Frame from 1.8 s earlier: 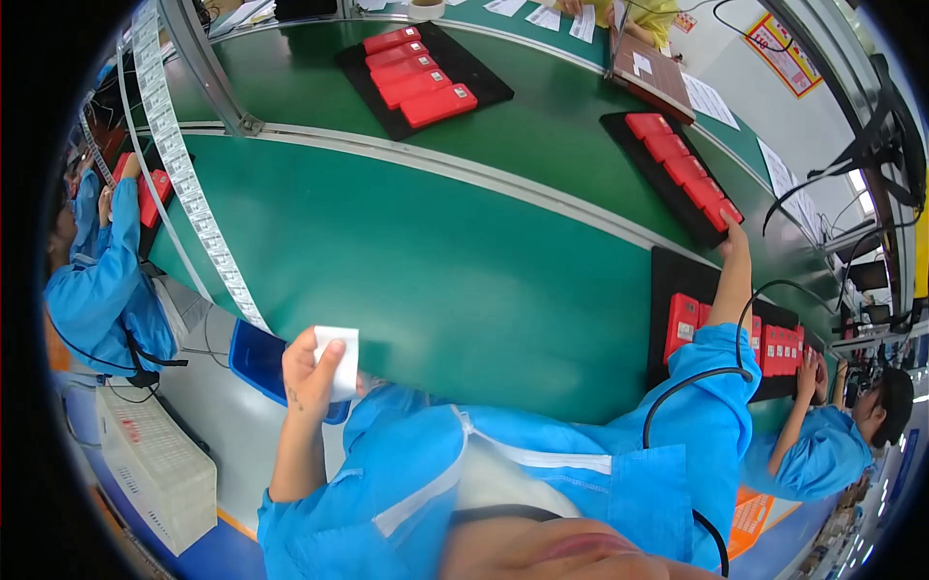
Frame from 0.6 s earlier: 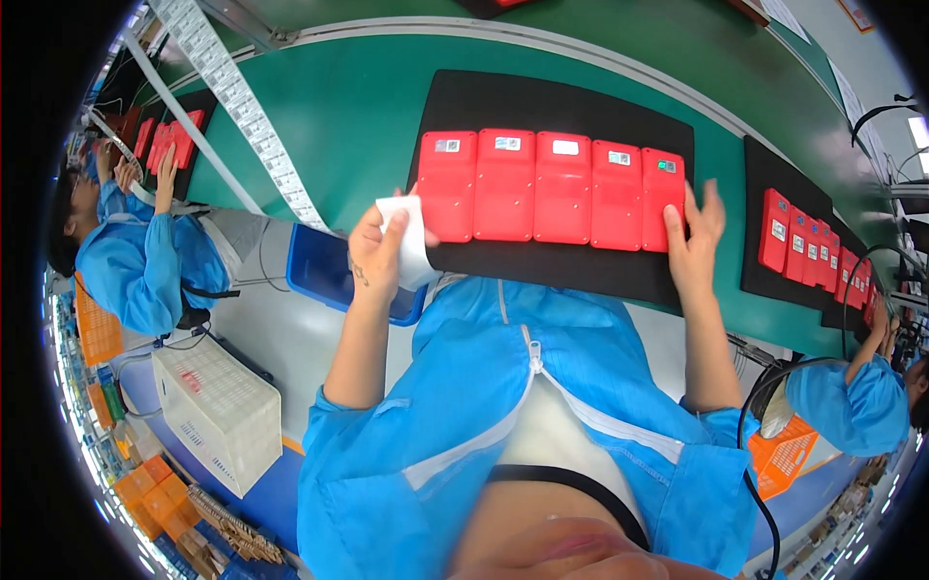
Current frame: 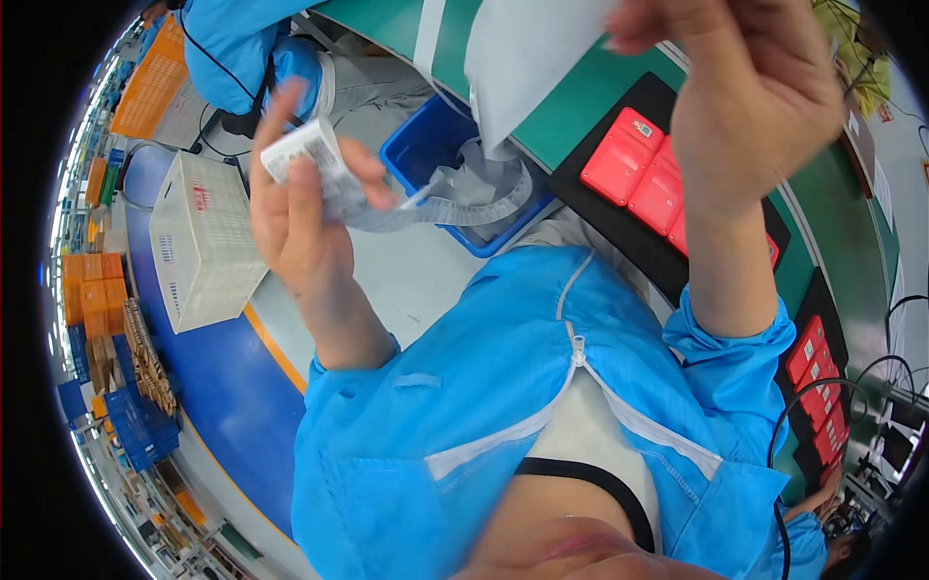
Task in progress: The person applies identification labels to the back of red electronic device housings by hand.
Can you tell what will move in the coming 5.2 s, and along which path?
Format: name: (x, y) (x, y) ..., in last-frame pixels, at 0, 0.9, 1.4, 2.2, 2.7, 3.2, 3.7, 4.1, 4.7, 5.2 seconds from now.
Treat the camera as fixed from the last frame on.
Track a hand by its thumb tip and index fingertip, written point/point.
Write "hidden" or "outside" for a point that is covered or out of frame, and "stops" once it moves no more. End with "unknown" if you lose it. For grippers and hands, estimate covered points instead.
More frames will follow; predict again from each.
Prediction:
folded strip of barcode labels: (312, 167) (642, 241) (671, 263) (680, 237) (677, 238) (647, 220) (647, 221) (650, 229) (625, 204) (621, 208)
white backing strip of clear stickers: (525, 61) (549, 156) hidden hidden hidden hidden hidden hidden hidden hidden
white barcode label: hidden (655, 252) (743, 263) (748, 275) (759, 271) stops
white barcode label: hidden hidden hidden hidden (693, 240) (725, 252) (723, 251) (735, 243) stops
white barcode label: hidden hidden hidden hidden hidden hidden hidden (679, 213) (699, 220) (707, 214)
left hand: (295, 170)/(307, 102) (656, 249)/(654, 257) (675, 290)/(670, 287) (683, 241)/(684, 243) (692, 247)/(691, 248) (657, 245)/(660, 238) (657, 228)/(653, 241) (665, 241)/(659, 247) (637, 214)/(637, 212) (637, 218)/(632, 227)
right hand: outside (685, 263)/(690, 239) (746, 284)/(748, 283) (755, 275)/(754, 278) (697, 260)/(701, 252) (732, 252)/(733, 255) (726, 253)/(737, 256) (686, 237)/(690, 232) (707, 223)/(708, 229) (649, 230)/(657, 219)

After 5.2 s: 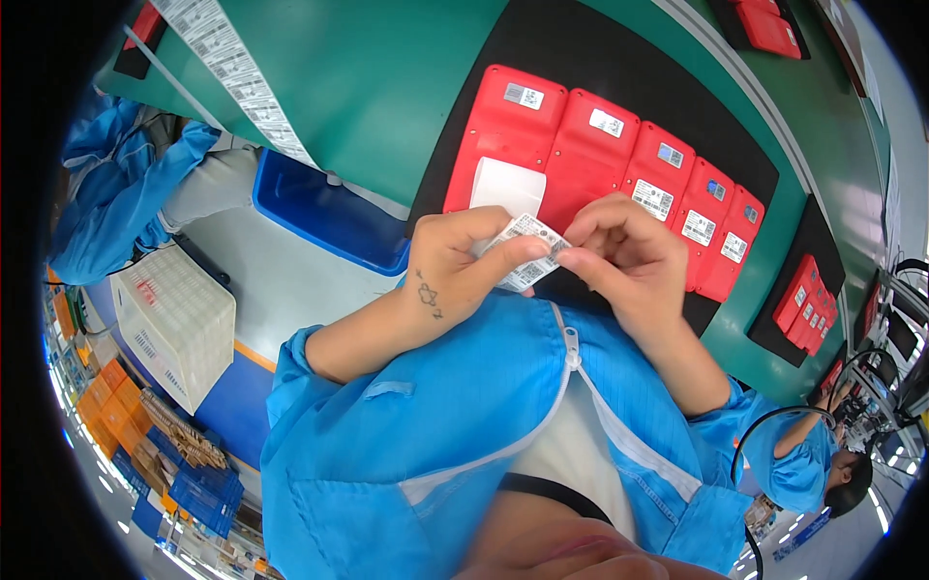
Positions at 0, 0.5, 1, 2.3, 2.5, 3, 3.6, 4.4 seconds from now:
folded strip of barcode labels: (515, 232) (474, 233) (464, 228) (455, 240) (453, 240) (457, 323) (389, 213) (449, 214)
white backing strip of clear stickers: hidden hidden hidden hidden hidden (425, 245) (422, 261) (462, 264)
white barcode label: (533, 246) (588, 179) (587, 179) hidden hidden (581, 173) stops
left hand: (538, 249)/(538, 249) (498, 263)/(500, 250) (477, 237)/(488, 230) (466, 272)/(473, 260) (464, 271)/(472, 259) (439, 330)/(450, 318) (423, 240)/(427, 228) (471, 270)/(484, 242)
right hand: (561, 254)/(573, 229) (612, 173)/(616, 168) (603, 171)/(615, 174) (537, 163)/(544, 157) (531, 161)/(542, 156) (447, 250)/(458, 227) (454, 247)/(458, 256) (537, 151)/(545, 152)

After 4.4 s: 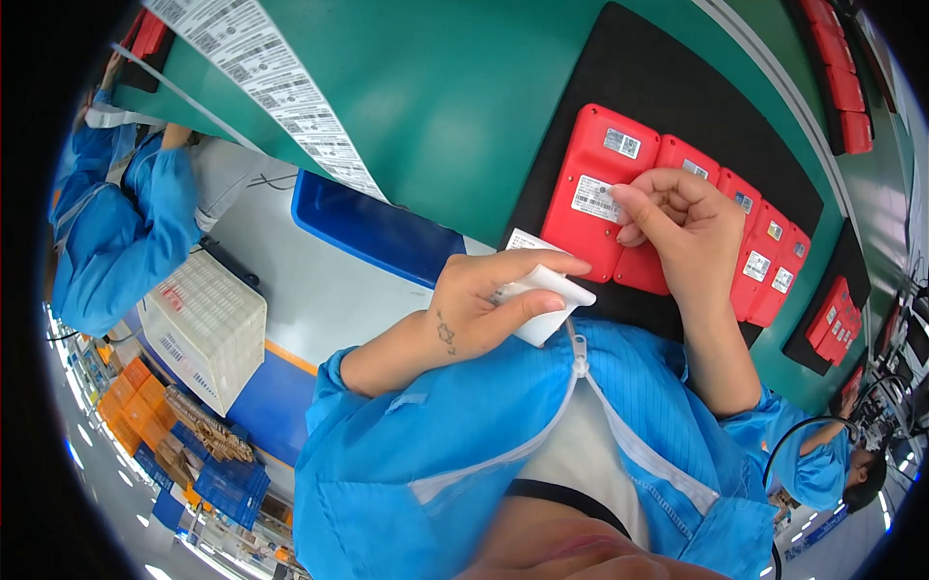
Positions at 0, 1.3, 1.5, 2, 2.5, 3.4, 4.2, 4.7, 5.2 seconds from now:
folded strip of barcode labels: (534, 249) (587, 272) (591, 266) (598, 260) (639, 287) (655, 285) (684, 293) (684, 297) (694, 304)
white backing strip of clear stickers: (549, 302) (593, 321) (595, 315) (601, 306) (638, 331) (649, 330) (676, 332) (676, 336) (691, 337)
left hand: (559, 309)/(569, 280) (604, 329)/(600, 309) (606, 322)/(608, 293) (614, 300)/(607, 289) (652, 342)/(641, 322) (664, 318)/(657, 305) (688, 342)/(687, 314) (689, 329)/(680, 315) (703, 346)/(693, 324)
right hand: (625, 190)/(630, 190) (686, 213)/(687, 207) (673, 214)/(678, 211) (656, 225)/(687, 217) (737, 239)/(738, 231) (714, 228)/(734, 230) (750, 260)/(751, 258) (736, 258)/(750, 252) (784, 313)/(787, 306)

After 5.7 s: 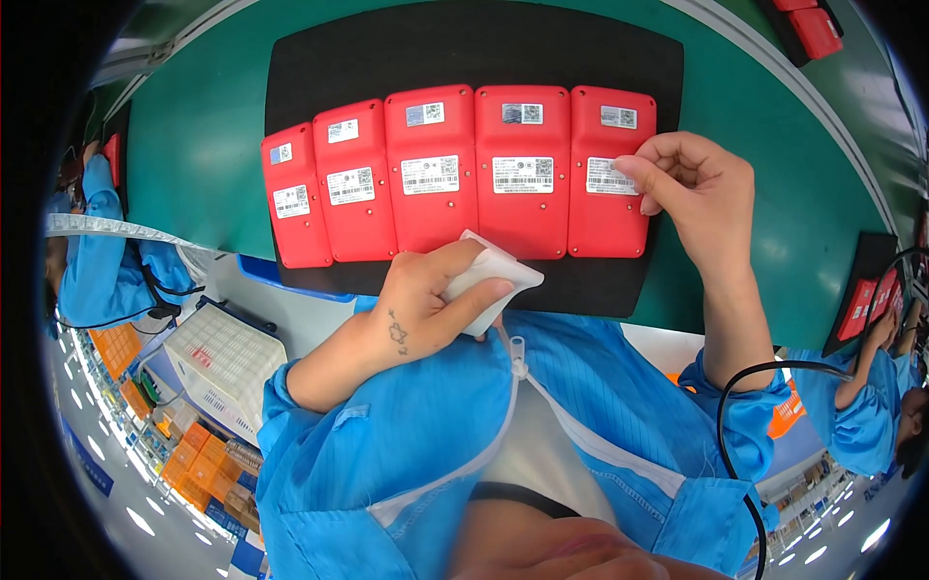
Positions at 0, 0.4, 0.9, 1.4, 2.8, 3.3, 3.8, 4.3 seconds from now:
black tray of five red housings: (457, 162) (457, 162) (485, 115) (814, 243) stops
black tray of five red housings: (806, 26) (806, 26) (806, 26) (806, 26) (453, 139) (469, 137) stops
folded strip of barcode labels: (483, 244) (445, 248) (365, 289) (424, 256) (271, 165) (305, 200) (162, 372) (212, 469)
white backing strip of clear stickers: (493, 283) (450, 288) (371, 329) (422, 295) (293, 199) (319, 225) (193, 350) (165, 442)
left hand: (507, 294)/(503, 270) (462, 295)/(467, 269) (384, 323)/(390, 303) (436, 291)/(447, 276) (272, 162)/(286, 144) (307, 201)/(314, 170) (200, 365)/(165, 354) (207, 466)/(192, 451)
right hand: (627, 164)/(638, 164) (634, 151)/(659, 147) (308, 195)/(304, 165) (737, 189)/(747, 196) (678, 170)/(705, 134) (660, 188)/(692, 151) (212, 357)/(219, 350) (178, 437)/(175, 437)

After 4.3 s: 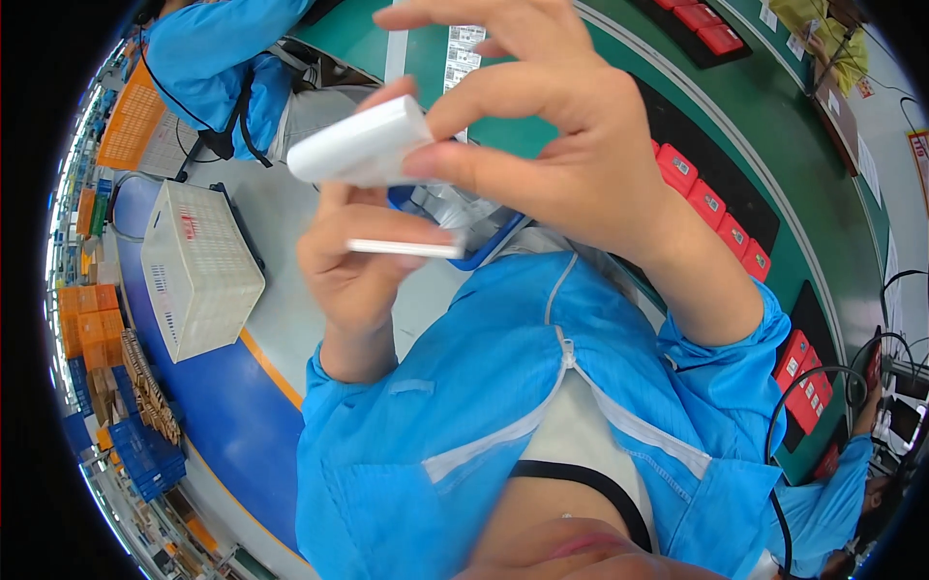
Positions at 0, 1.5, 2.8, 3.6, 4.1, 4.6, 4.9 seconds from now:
folded strip of barcode labels: (406, 248) (641, 261) (663, 253) (647, 256) (655, 247) (642, 256) (628, 237)
white backing strip of clear stickers: (360, 145) (578, 209) hidden hidden hidden hidden hidden
white barcode label: hidden (663, 269) (736, 294) hidden hidden (750, 280) (750, 280)
left hand: (403, 237)/(419, 197) (646, 268)/(638, 275) (671, 258)/(668, 262) (659, 275)/(655, 274) (665, 256)/(662, 255) (658, 270)/(651, 266) (646, 260)/(637, 256)
right hand: (448, 161)/(445, 155) (659, 289)/(663, 276) (741, 296)/(752, 303) (726, 269)/(727, 272) (722, 269)/(727, 271) (695, 254)/(700, 250) (701, 239)/(703, 243)

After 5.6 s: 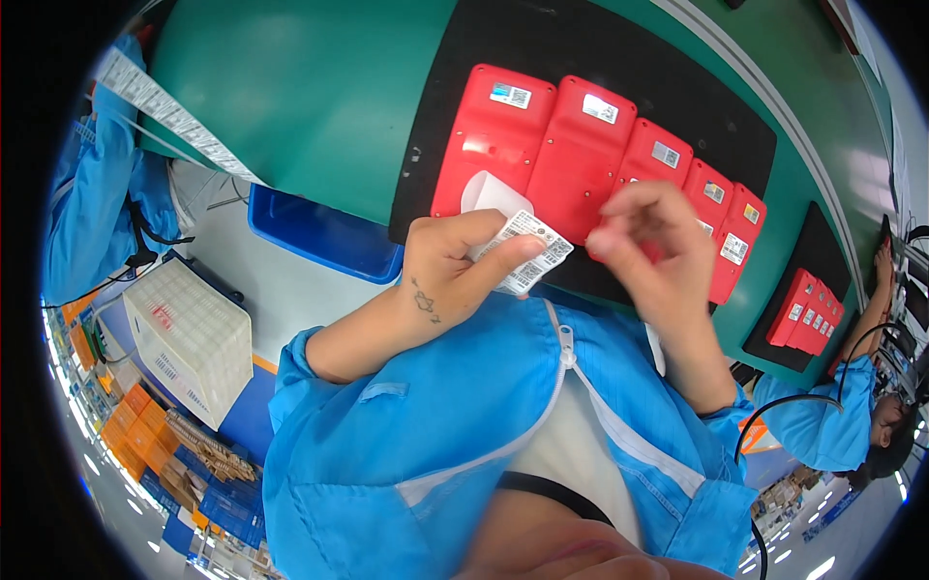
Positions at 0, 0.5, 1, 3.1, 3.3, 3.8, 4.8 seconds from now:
folded strip of barcode labels: (518, 241) (465, 254) (435, 232) (462, 316) (277, 261) (367, 211) (437, 206)
white backing strip of clear stickers: hidden hidden hidden (420, 238) (424, 241) (419, 257) (454, 239)
white barcode label: (534, 242) (599, 164) hidden (579, 162) stops
white barcode label: hidden hidden (438, 232) (491, 151) stops
left hand: (531, 249)/(526, 255) (484, 296)/(492, 282) (445, 246)/(463, 231) (435, 321)/(453, 305) (268, 265)/(284, 216) (430, 282)/(429, 235) (473, 241)/(476, 207)
right hand: (585, 242)/(611, 211) (616, 157)/(619, 154) unknown

